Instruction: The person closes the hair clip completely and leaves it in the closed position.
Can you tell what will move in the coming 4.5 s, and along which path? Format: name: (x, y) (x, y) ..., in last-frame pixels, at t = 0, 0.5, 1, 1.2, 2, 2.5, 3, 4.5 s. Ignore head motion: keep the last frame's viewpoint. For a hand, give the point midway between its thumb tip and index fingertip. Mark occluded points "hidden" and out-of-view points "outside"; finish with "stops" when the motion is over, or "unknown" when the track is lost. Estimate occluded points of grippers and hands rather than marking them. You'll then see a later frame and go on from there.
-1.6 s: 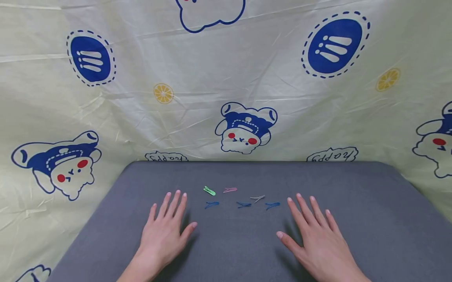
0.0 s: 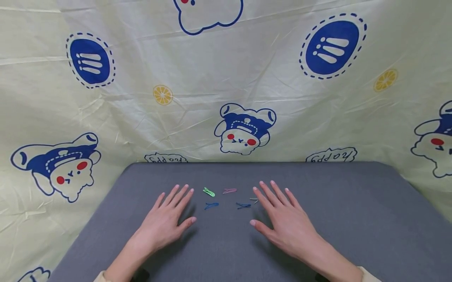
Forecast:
right hand: (259, 205) (251, 202) (243, 198) (241, 196) (235, 191) (230, 192) (225, 196) (222, 202)

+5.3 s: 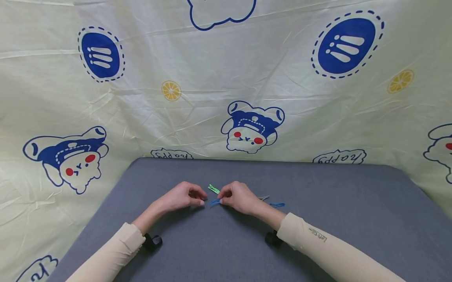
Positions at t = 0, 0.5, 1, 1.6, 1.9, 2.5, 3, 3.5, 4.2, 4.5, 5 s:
blue snap hair clip: (217, 202) (220, 198) (227, 197) (238, 200) (241, 202) (245, 211) (248, 218) (248, 219) (244, 223) (243, 222) (241, 220)
left hand: (214, 199) (216, 198) (221, 197) (228, 201) (233, 203) (239, 213) (242, 219) (245, 219) stops
right hand: (227, 199) (230, 196) (238, 195) (250, 198) (252, 201) (257, 210) (261, 217) (260, 219) (256, 222) stops

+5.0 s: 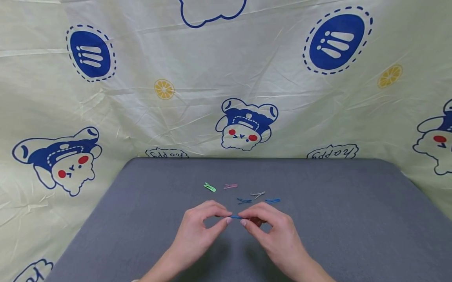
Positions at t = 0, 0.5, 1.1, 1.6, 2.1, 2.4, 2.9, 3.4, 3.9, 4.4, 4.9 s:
blue snap hair clip: (236, 217) (236, 215) (236, 216) (235, 220) (235, 224) (235, 223) (233, 222) (230, 219) (223, 213) (217, 204) (212, 202)
left hand: (241, 216) (240, 215) (240, 216) (238, 220) (238, 223) (239, 221) (238, 218) (234, 216) (226, 210) (220, 203) (216, 201)
right hand: (247, 218) (248, 214) (248, 216) (248, 220) (247, 223) (246, 222) (245, 224) (242, 220) (234, 212) (228, 203) (224, 201)

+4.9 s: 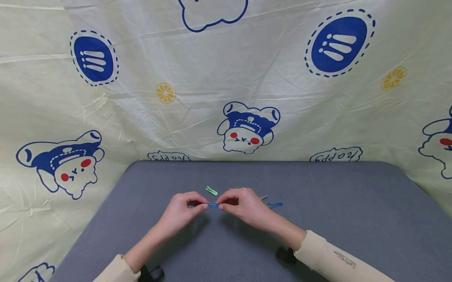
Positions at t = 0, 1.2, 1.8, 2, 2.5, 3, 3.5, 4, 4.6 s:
blue snap hair clip: (213, 205) (207, 211) stops
left hand: (217, 205) (211, 209) (210, 211) (209, 211) (209, 211) (209, 211) (209, 210) (209, 209) (209, 203)
right hand: (226, 205) (220, 211) (219, 212) (218, 212) (219, 212) (219, 212) (219, 213) (220, 212) (222, 200)

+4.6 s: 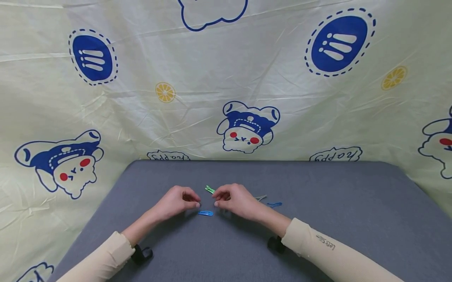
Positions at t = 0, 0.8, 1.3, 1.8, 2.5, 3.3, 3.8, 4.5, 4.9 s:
green snap hair clip: (210, 190) (210, 190) (210, 190) (211, 190) (211, 191) (209, 192) (210, 190) (215, 185) (220, 184)
left hand: (208, 202) (209, 192) (209, 188) (207, 187) (207, 187) (205, 188) (206, 189) (209, 186) (210, 185)
right hand: (222, 199) (223, 190) (222, 189) (221, 189) (220, 191) (220, 191) (220, 189) (227, 185) (231, 184)

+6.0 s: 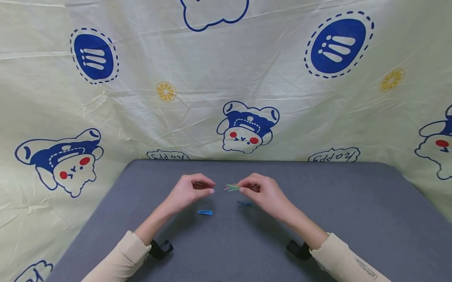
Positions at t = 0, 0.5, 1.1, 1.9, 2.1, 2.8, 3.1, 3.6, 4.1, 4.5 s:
green snap hair clip: (234, 187) (242, 192) (246, 202) (256, 212) (258, 217) (257, 222) (254, 223) (250, 227) (247, 227) (246, 228)
left hand: (223, 187) (231, 193) (236, 201) (243, 213) (245, 215) (248, 221) (249, 221) (253, 226) stops
right hand: (246, 188) (253, 193) (258, 201) (268, 214) (269, 218) (268, 222) (266, 222) (260, 227) stops

